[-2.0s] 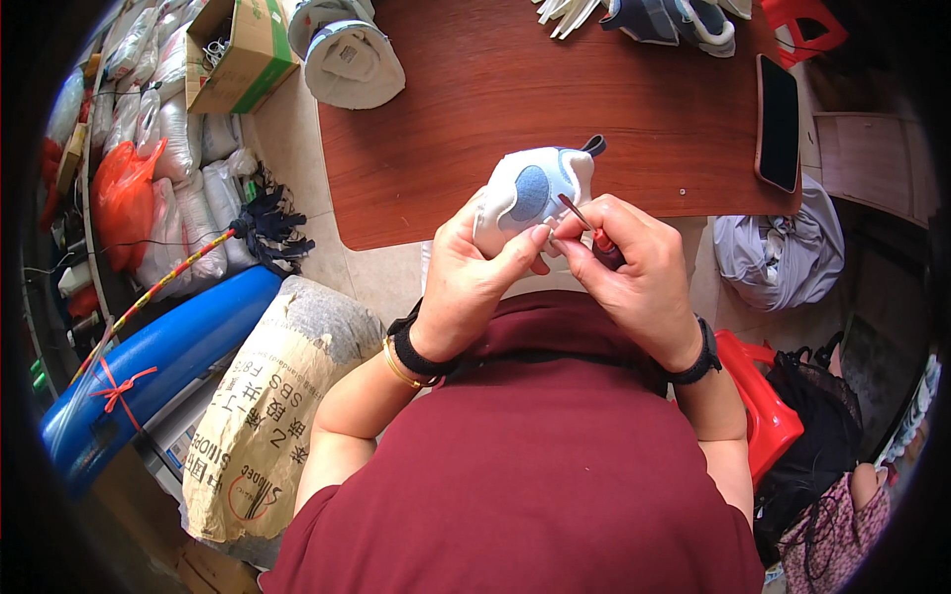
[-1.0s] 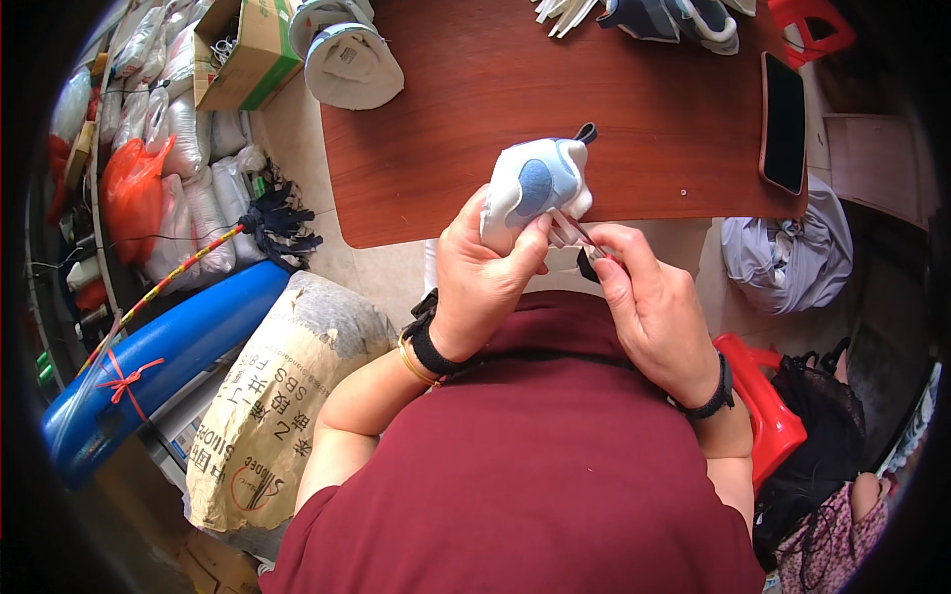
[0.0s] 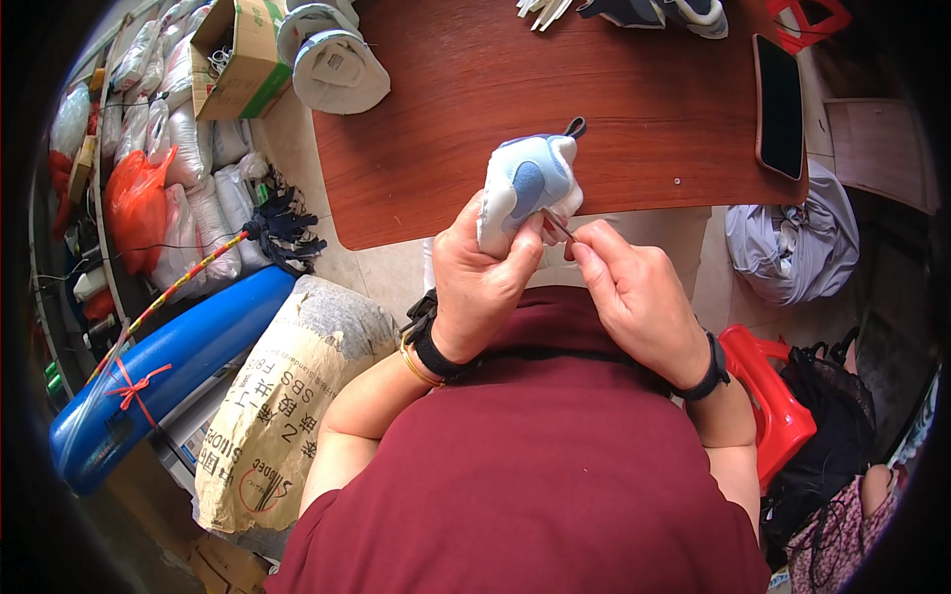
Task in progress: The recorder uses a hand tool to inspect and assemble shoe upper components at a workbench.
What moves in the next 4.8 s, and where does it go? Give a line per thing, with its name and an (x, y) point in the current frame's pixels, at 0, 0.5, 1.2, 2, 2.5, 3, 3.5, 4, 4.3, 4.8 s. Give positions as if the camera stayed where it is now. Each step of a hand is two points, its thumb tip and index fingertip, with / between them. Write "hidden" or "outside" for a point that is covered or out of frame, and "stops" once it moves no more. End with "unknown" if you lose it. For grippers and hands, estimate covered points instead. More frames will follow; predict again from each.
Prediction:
white and blue shoe upper: (529, 183) (536, 172) (534, 162) (509, 185) (525, 188) (533, 191) (563, 158) (520, 162) (505, 162) (490, 158)
red-handled screwdriver: (576, 244) (565, 221) (575, 206) (590, 183) (579, 182) (628, 166) (627, 212) (627, 212) (560, 214) (551, 167)
left hand: (535, 218)/(533, 192) (536, 211)/(542, 186) (529, 203)/(533, 186) (489, 188)/(521, 170) (518, 200)/(533, 168) (519, 190)/(539, 162) (522, 226)/(526, 202) (492, 204)/(497, 181) (484, 204)/(488, 190) (491, 204)/(495, 185)
right hand: (580, 250)/(576, 246) (570, 225)/(571, 249) (565, 219)/(567, 205) (557, 208)/(571, 192) (562, 203)/(563, 194) (596, 186)/(593, 164) (577, 215)/(596, 195) (590, 207)/(589, 181) (546, 215)/(528, 186) (524, 170)/(514, 159)

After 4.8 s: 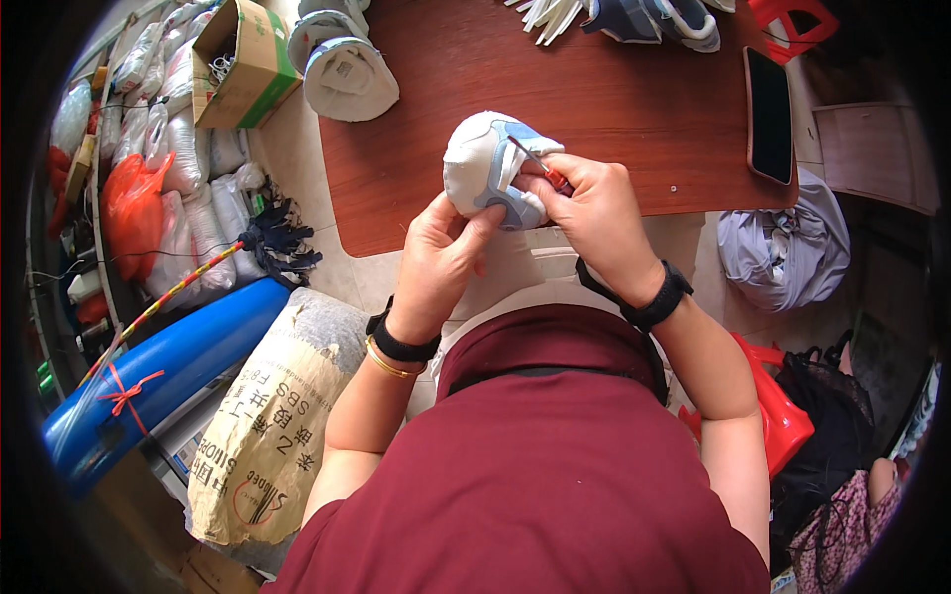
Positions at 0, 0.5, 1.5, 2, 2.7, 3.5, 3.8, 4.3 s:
white and blue shoe upper: (495, 168) (490, 172) (509, 192) (516, 199) (517, 204) (514, 205) (519, 198) (517, 195)
red-handled screwdriver: (553, 177) (579, 175) (574, 226) (589, 230) (575, 234) (576, 267) (575, 251) (574, 248)
left hand: (496, 212)/(498, 194) (467, 199)/(473, 174) (508, 233)/(514, 203) (520, 243)/(523, 210) (524, 247)/(522, 212) (516, 242)/(517, 212) (522, 239)/(517, 203) (520, 233)/(518, 213)
right hand: (528, 179)/(517, 169) (548, 171)/(530, 175) (541, 235)/(532, 213) (556, 244)/(564, 225) (550, 245)/(563, 230) (586, 279)/(579, 259) (589, 261)/(580, 241) (588, 262)/(576, 239)

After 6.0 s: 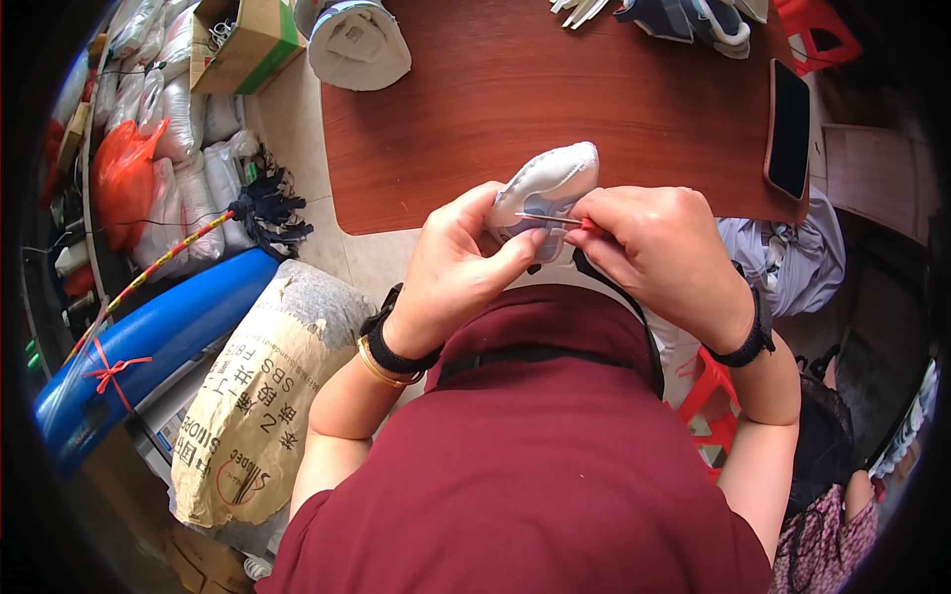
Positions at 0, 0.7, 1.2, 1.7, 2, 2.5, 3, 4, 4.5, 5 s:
white and blue shoe upper: (544, 193) (549, 187) (549, 186) (546, 178) (524, 162) (530, 160) (524, 163) (530, 148) (524, 137) (466, 126)
red-handled screwdriver: (584, 224) (580, 220) (581, 219) (580, 211) (649, 222) (571, 214) (563, 209) hidden hidden (569, 224)
left hand: (544, 235)/(544, 201) (547, 230)/(545, 203) (546, 230)/(545, 202) (544, 220)/(543, 194) (521, 198)/(518, 173) (531, 197)/(527, 175) (524, 199)/(522, 181) (503, 181)/(505, 170) (499, 176)/(503, 165) (445, 139)/(452, 126)
right hand: (579, 233)/(590, 225) (581, 229)/(602, 231) (583, 229)/(601, 231) (580, 229)/(598, 224) (654, 241)/(647, 208) (599, 245)/(576, 207) (595, 243)/(570, 203) (550, 208)/(550, 195) (533, 204)/(526, 190) (612, 260)/(599, 227)

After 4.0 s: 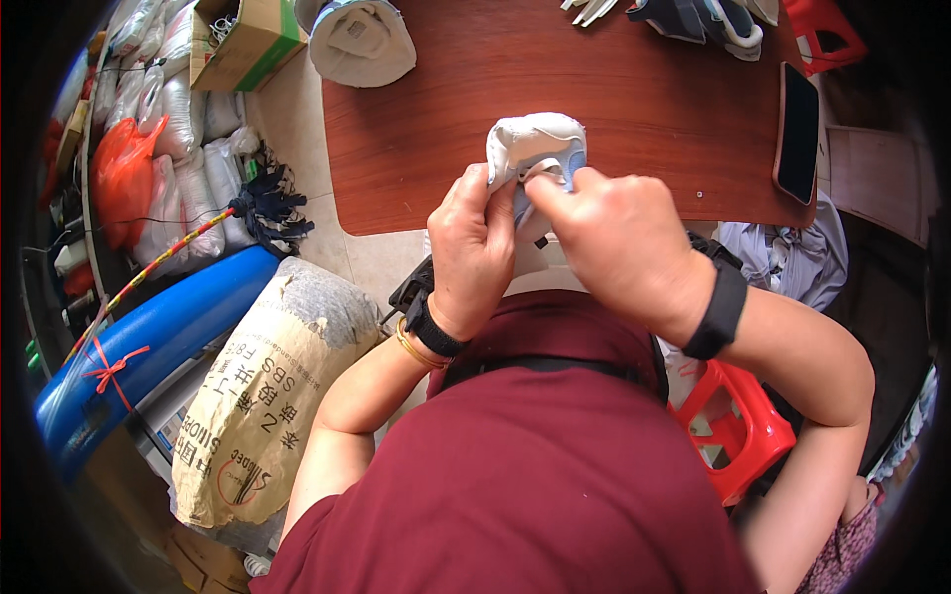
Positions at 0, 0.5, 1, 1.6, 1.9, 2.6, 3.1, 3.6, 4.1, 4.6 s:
white and blue shoe upper: (535, 153) (530, 141) (469, 131) (543, 170) (600, 252) (556, 234) (554, 234) (585, 216) (558, 173) (564, 169)
red-handled screwdriver: hidden hidden (576, 234) (648, 253) (732, 184) (611, 238) (623, 231) (649, 185) (652, 208) (605, 275)
left hand: (507, 187)/(509, 175) (503, 181)/(508, 170) (448, 144)/(455, 130) (508, 184)/(521, 143) (548, 280)/(582, 277) (551, 285)/(568, 293) (543, 295)/(562, 287) (544, 253)/(577, 261) (511, 183)/(548, 169) (524, 168)/(556, 158)
right hand: (555, 216)/(556, 202) (538, 211)/(531, 197) (619, 271)/(607, 238) (621, 238)/(644, 226) (693, 189)/(684, 161) (585, 254)/(586, 238) (588, 233)/(589, 228) (629, 218)/(621, 163) (617, 205)/(644, 150) (588, 269)/(581, 237)

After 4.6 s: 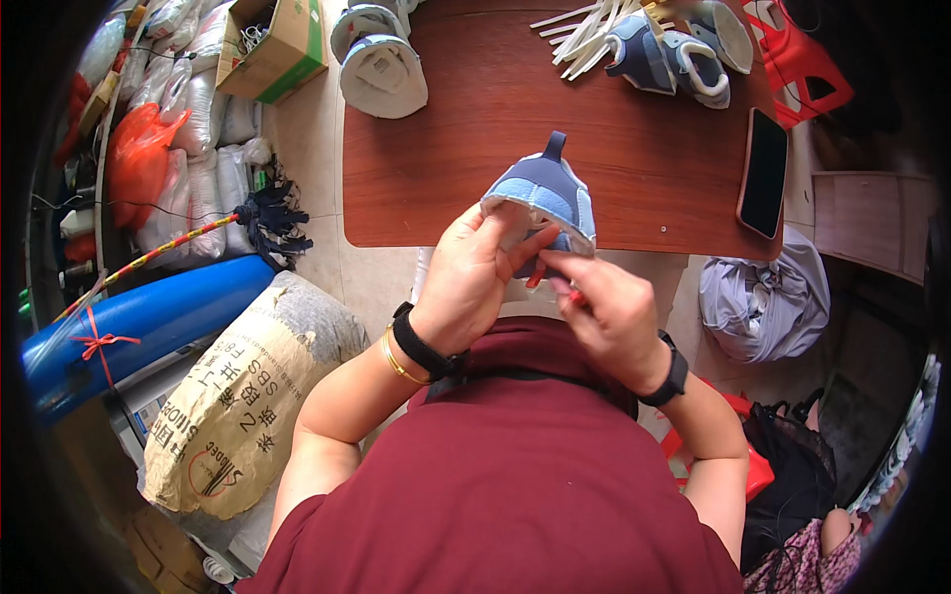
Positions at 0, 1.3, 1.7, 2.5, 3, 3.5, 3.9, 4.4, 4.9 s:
white and blue shoe upper: (541, 200) (543, 219) (546, 214) (545, 215) (552, 217) (553, 211) (548, 211) (557, 217) (553, 220)
red-handled screwdriver: (572, 294) (582, 240) (586, 239) (579, 246) (579, 255) (575, 242) (579, 232) (597, 271) (604, 260)
left hand: (507, 198)/(535, 192) (522, 218)/(537, 210) (531, 230)/(537, 201) (535, 230)/(530, 197) (533, 223)/(532, 197) (542, 221)/(539, 196) (540, 223)/(541, 200) (528, 213)/(547, 199) (545, 226)/(546, 212)
right hand: (557, 289)/(552, 258) (553, 240)/(564, 236) (556, 240)/(569, 237) (574, 251)/(577, 233) (588, 272)/(581, 246) (580, 257)/(576, 231) (580, 243)/(577, 221) (592, 280)/(587, 249) (586, 266)/(593, 239)

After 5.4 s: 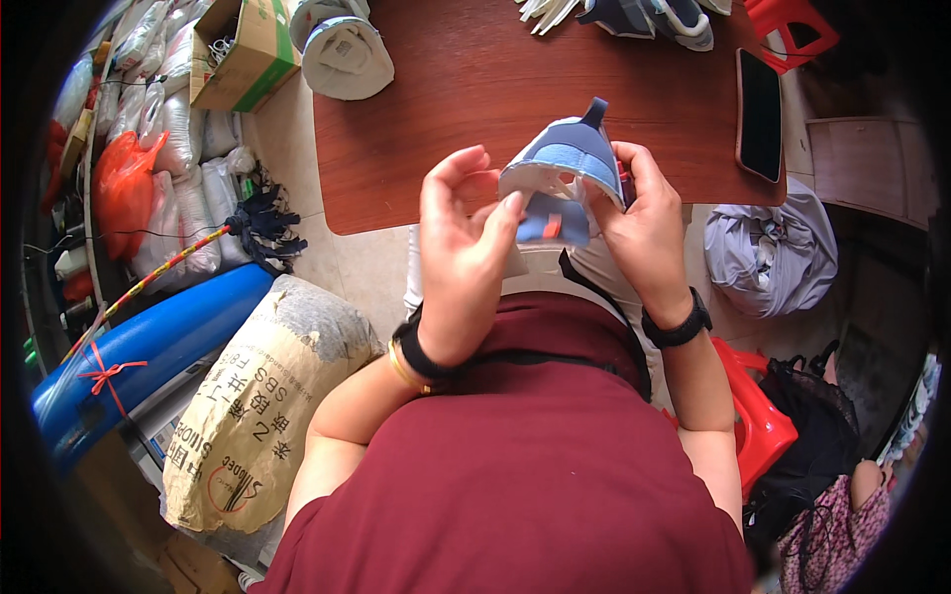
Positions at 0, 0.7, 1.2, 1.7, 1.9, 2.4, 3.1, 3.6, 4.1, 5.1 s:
white and blue shoe upper: (563, 175) (577, 158) (567, 154) (575, 158) (573, 156) (582, 162) (585, 166) (582, 159) (590, 161) (576, 167)
red-handled screwdriver: (624, 178) (624, 246) (619, 165) (630, 162) (626, 163) (628, 163) (629, 166) (633, 170) (652, 165) (632, 224)
left hand: (513, 194)/(490, 158) (564, 207)/(559, 175) (557, 191)/(553, 159) (547, 181)/(557, 159) (549, 183)/(551, 162) (553, 181)/(546, 167) (556, 185)/(556, 167) (561, 182)/(566, 172) (579, 194)/(579, 177) (577, 203)/(578, 180)
right hand: (586, 189)/(602, 155) (601, 175)/(597, 165) (587, 167)/(594, 154) (599, 166)/(606, 145) (597, 168)/(601, 146) (608, 172)/(606, 151) (606, 177)/(607, 157) (601, 176)/(605, 148) (614, 182)/(632, 137) (618, 215)/(631, 173)

